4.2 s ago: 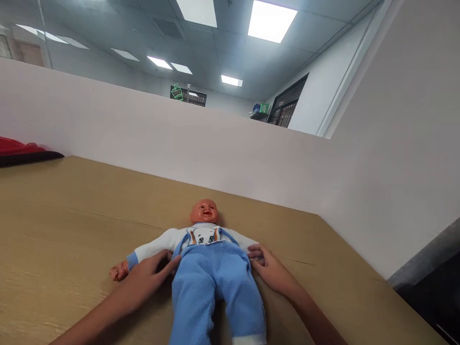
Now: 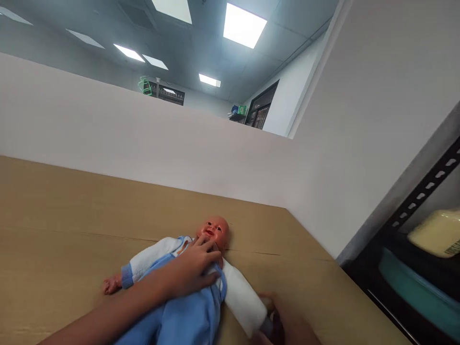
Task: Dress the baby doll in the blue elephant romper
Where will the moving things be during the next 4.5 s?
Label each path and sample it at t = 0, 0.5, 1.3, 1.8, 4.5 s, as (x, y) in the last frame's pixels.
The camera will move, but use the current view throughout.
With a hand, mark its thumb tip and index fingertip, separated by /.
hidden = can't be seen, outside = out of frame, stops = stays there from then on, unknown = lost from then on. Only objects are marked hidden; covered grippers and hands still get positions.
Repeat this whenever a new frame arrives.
baby doll in white shirt: (198, 261) (195, 245) (195, 246) (194, 248) (202, 259)
blue elephant romper: (183, 311) (181, 295) (175, 290) (171, 293) (177, 307)
left hand: (216, 278)/(221, 270) (215, 268)/(218, 264) (222, 260)/(218, 255) (214, 263)/(214, 264) (221, 254)/(223, 258)

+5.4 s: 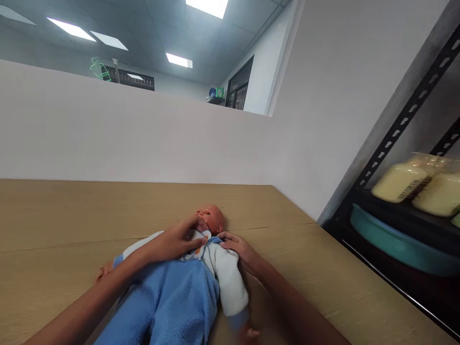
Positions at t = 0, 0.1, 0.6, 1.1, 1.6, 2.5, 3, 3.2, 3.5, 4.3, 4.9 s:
baby doll in white shirt: (199, 249) (198, 249) (199, 250) (199, 251) (194, 252) (199, 250) (193, 245) (192, 244) (181, 234) (158, 214) (151, 220)
blue elephant romper: (176, 292) (175, 293) (178, 296) (176, 297) (165, 299) (178, 304) (179, 307) (164, 295) (163, 282) (160, 260) (127, 269)
left hand: (209, 240)/(209, 233) (210, 247)/(212, 236) (212, 237)/(210, 233) (197, 243)/(202, 236) (192, 235)/(190, 237) (213, 291)/(217, 287) (231, 270)/(238, 236) (213, 224)/(209, 219) unknown
right hand: (219, 247)/(217, 242) (220, 250)/(216, 245) (223, 242)/(219, 242) (219, 252)/(216, 246) (209, 294)/(193, 291) (241, 283)/(234, 259) unknown

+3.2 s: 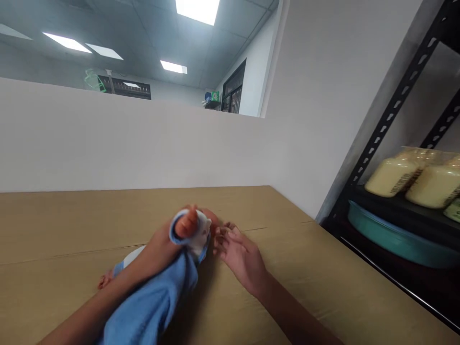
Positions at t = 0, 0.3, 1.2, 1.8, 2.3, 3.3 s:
baby doll in white shirt: (184, 249) (174, 240) (153, 221) (146, 227) (145, 229) (150, 228)
blue elephant romper: (157, 301) (157, 288) (156, 266) (122, 278) (110, 283) (130, 282)
right hand: (227, 238)/(223, 233) (168, 289)/(173, 265) (173, 228)/(182, 225) (158, 284)/(168, 267) (156, 259)/(166, 256) (168, 253)/(170, 255)

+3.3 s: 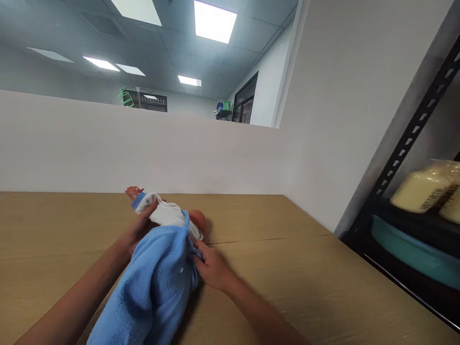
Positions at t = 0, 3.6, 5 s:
baby doll in white shirt: (172, 230) (178, 238) (208, 253)
blue elephant romper: (155, 280) (144, 295) (205, 289)
left hand: (159, 200)/(162, 201) (163, 201)/(170, 204) (194, 227)/(201, 224)
right hand: (189, 255)/(189, 258) (194, 299)/(200, 298) unknown

